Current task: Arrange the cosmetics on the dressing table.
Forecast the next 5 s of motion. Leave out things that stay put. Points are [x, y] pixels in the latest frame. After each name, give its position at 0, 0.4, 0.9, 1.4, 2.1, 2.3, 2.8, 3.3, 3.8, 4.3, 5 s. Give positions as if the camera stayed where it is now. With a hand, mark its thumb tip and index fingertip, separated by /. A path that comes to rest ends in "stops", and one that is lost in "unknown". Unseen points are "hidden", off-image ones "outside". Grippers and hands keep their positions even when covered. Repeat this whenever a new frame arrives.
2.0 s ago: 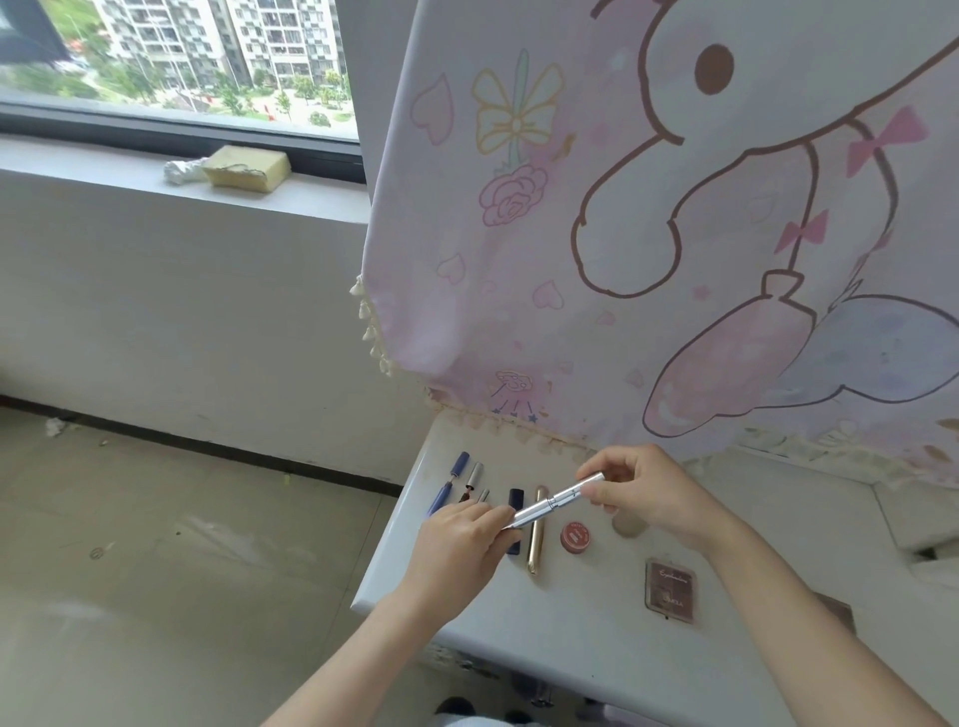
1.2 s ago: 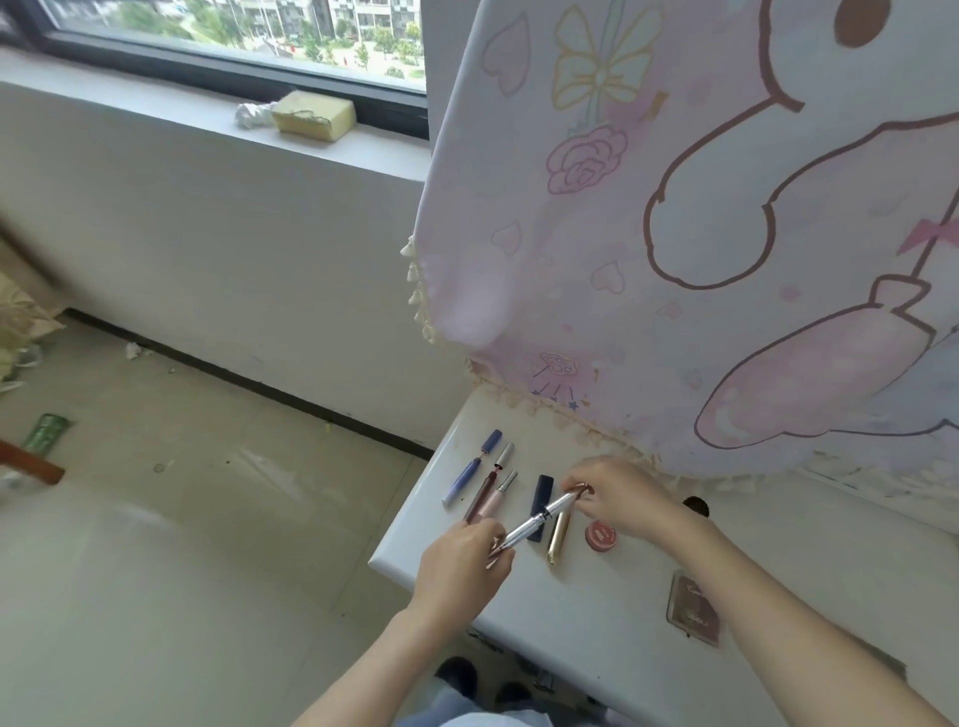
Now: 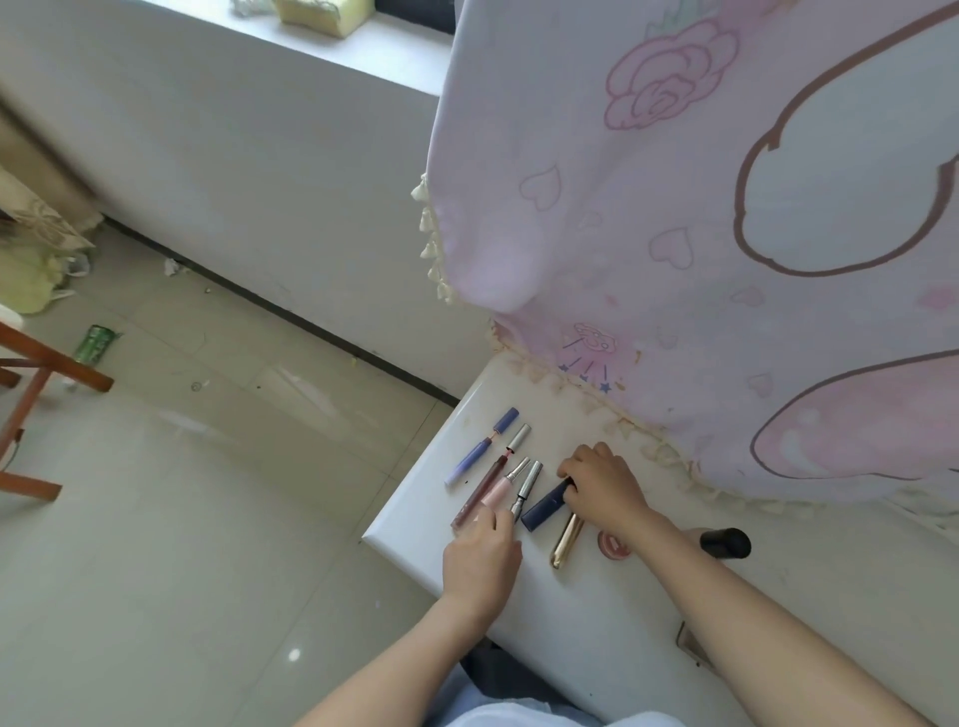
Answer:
slim silver cosmetic tube: [517, 510] [497, 524] stops
navy lip balm stick: [535, 516] [538, 514] [550, 520] [502, 507] [547, 495] [557, 491] [565, 495] [570, 480] [562, 489] [554, 494] [554, 496]
navy lip balm cap: [559, 495] [567, 510] [618, 566] [690, 577] [621, 577] [626, 562] [632, 492] [617, 462] [594, 453] [581, 469] [581, 480]
left hand: [514, 600]/[506, 555] [533, 579]/[524, 541] [563, 512]/[560, 487] [493, 519]/[497, 511] [549, 512]/[553, 501] [562, 505]/[557, 496] [569, 507]/[570, 497] [573, 482]/[571, 465] [558, 480]/[549, 480] [554, 488]/[541, 479] [573, 553]/[560, 547]
right hand: [573, 476]/[559, 461] [574, 498]/[565, 487] [604, 511]/[600, 505] [660, 491]/[651, 487] [606, 502]/[610, 482] [603, 498]/[608, 487] [608, 470]/[609, 450] [599, 467]/[591, 449] [590, 457]/[585, 443] [586, 475]/[581, 448] [608, 491]/[613, 490]

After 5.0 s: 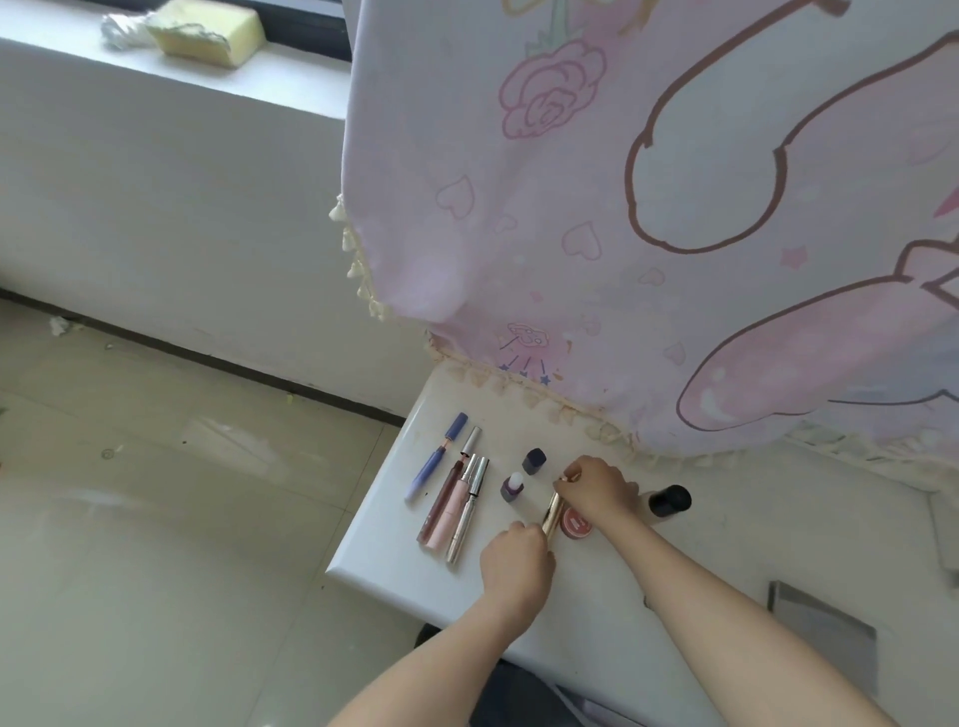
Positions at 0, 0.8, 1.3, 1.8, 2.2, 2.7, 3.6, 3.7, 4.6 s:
gold mascara tube: [551, 519] [566, 464] [566, 460] [561, 478] [570, 497] [572, 506] [563, 523] [560, 524] [536, 532]
left hand: [539, 541]/[526, 538] [546, 477]/[527, 468] [544, 462]/[517, 452] [532, 474]/[518, 468] [538, 491]/[523, 480] [544, 508]/[529, 477] [536, 528]/[524, 506] [533, 525]/[524, 501] [518, 550]/[503, 552]
right hand: [562, 476]/[566, 475] [587, 415]/[596, 441] [600, 400]/[624, 453] [606, 449]/[603, 465] [611, 486]/[607, 475] [612, 463]/[612, 460] [617, 505]/[613, 498] [617, 509]/[614, 496] [592, 491]/[570, 477]

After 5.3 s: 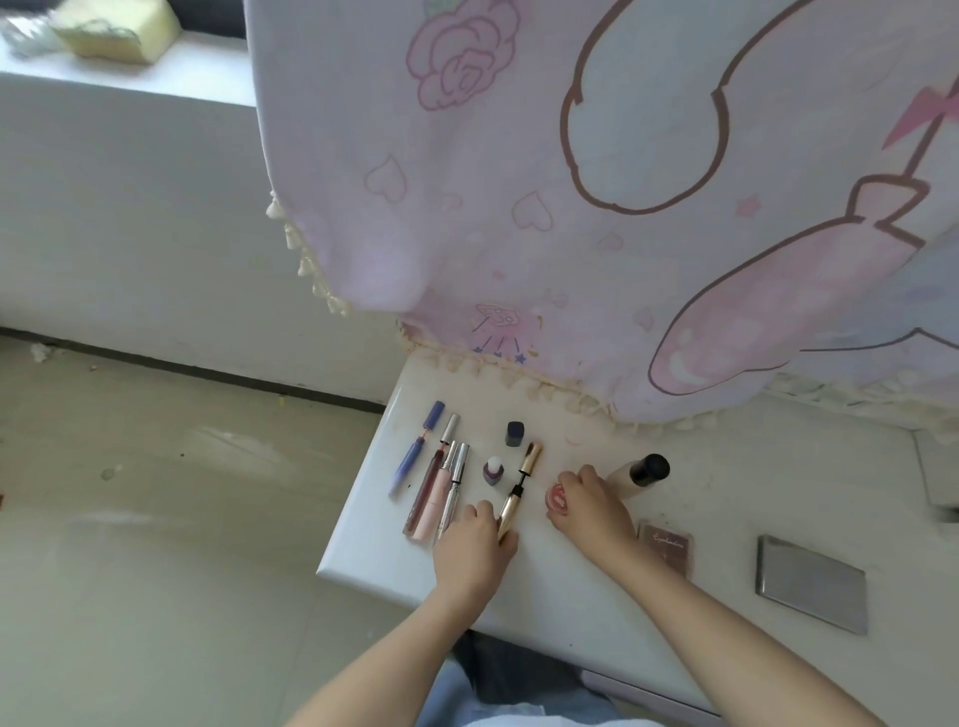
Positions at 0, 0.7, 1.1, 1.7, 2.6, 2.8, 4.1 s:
small round blush pot: [557, 501] [559, 509] [552, 516] [541, 508] [510, 565] [510, 575] [545, 542]
round pink pot lid: [559, 496] [570, 503] [566, 511] [560, 505] [530, 562] [532, 572] [596, 546]
left hand: [510, 521]/[489, 523] [575, 521]/[560, 473] [575, 529]/[564, 472] [567, 518]/[569, 460] [548, 560]/[544, 503] [546, 564]/[540, 511] [548, 580]/[536, 539]
right hand: [549, 503]/[563, 479] [554, 490]/[555, 489] [546, 485]/[549, 487] [558, 481]/[563, 488] [519, 542]/[524, 495] [509, 534]/[525, 532] [580, 551]/[585, 515]

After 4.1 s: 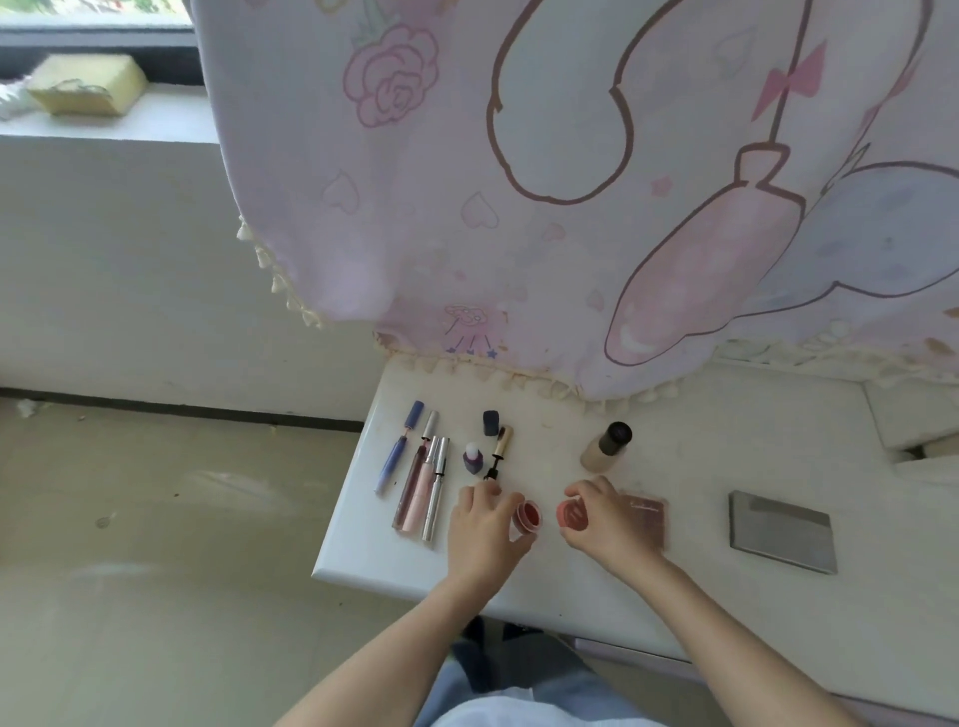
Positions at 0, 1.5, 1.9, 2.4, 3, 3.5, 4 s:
beige foundation bottle: [598, 456] [599, 456] [581, 444] [573, 445] [541, 479] [498, 478] [582, 517]
black foundation cap: [614, 438] [618, 431] [627, 415] [617, 412] [592, 431] [552, 426] [650, 482]
left hand: [534, 556]/[519, 518] [557, 507]/[540, 462] [619, 478]/[586, 399] [620, 470]/[584, 451] [573, 496]/[572, 485] [523, 503]/[527, 482] [621, 521]/[605, 526]
right hand: [561, 523]/[564, 491] [602, 425]/[617, 430] [620, 395]/[630, 417] [618, 383]/[615, 402] [580, 396]/[614, 426] [553, 383]/[583, 418] [655, 437]/[700, 493]

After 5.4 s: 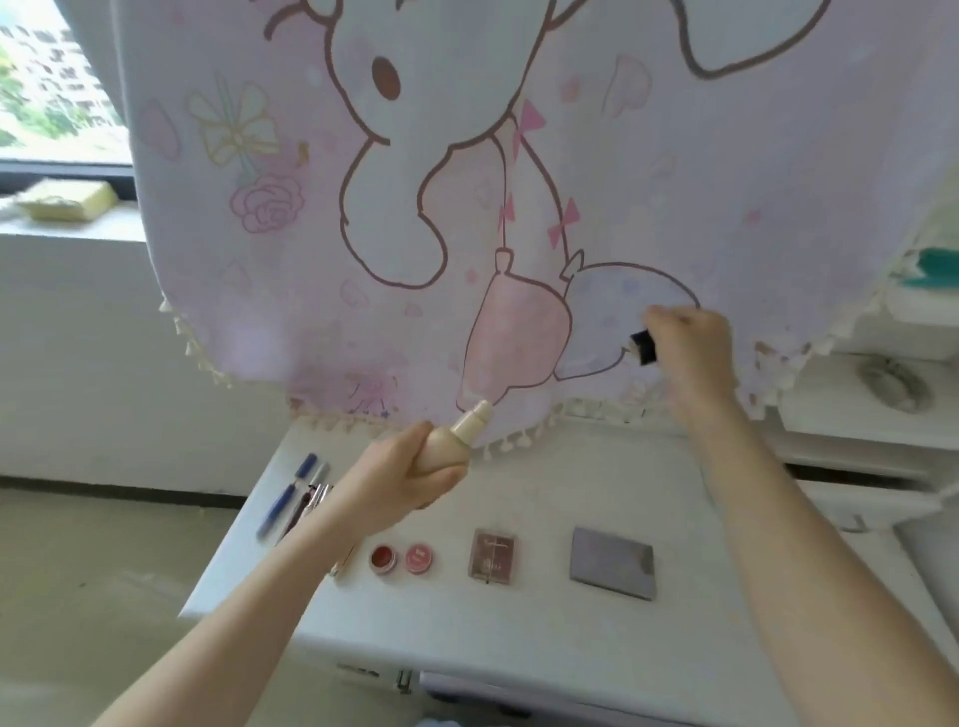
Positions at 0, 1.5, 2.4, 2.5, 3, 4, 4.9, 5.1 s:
beige foundation bottle: [441, 450] [425, 490] stops
black foundation cap: [646, 346] [474, 491] stops
clear square eyeshadow palette: [493, 556] [493, 556] [500, 527] [505, 509] [512, 480] [505, 492] [496, 526] [492, 575]
left hand: [454, 475]/[439, 471] [436, 501]/[431, 477] [457, 532]/[458, 497] [472, 530]/[472, 476] [505, 512]/[509, 433] [493, 527]/[503, 456] [481, 546]/[490, 500] [488, 586]/[483, 542]
right hand: [660, 315]/[677, 338] [477, 502]/[472, 479] [498, 548]/[511, 489] [506, 533]/[514, 470] [516, 510]/[510, 441] [506, 526]/[498, 465] [513, 531]/[515, 493] [512, 562]/[513, 543]

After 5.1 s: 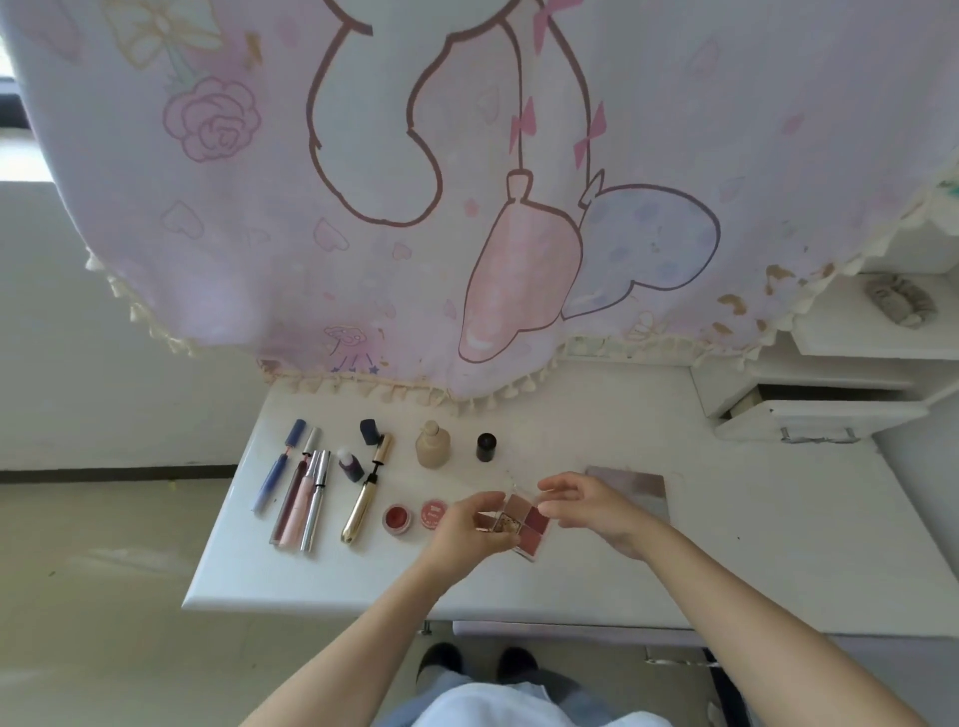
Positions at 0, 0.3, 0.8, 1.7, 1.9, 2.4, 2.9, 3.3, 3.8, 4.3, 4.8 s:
silver rectangular powder compact: [631, 492] [631, 492] [631, 492] [631, 492] [614, 492] [605, 490] [592, 453] [596, 442] [589, 434] [590, 442] [588, 465]
left hand: [516, 537]/[502, 493] [506, 561]/[497, 517] [512, 541]/[499, 536] [491, 542]/[475, 518] [487, 542]/[471, 509] [496, 509]/[484, 482] [577, 444]/[536, 411] [583, 439]/[578, 430] [568, 434]/[557, 411] [553, 440]/[555, 407] [549, 483]/[555, 422]
right hand: [538, 510]/[534, 491] [540, 511]/[538, 505] [524, 487]/[522, 487] [536, 492]/[543, 464] [603, 522]/[613, 456] [600, 502]/[593, 479] [593, 459]/[566, 435] [591, 444]/[574, 428] [588, 435]/[572, 423] [582, 423]/[568, 420] [587, 436]/[577, 435]

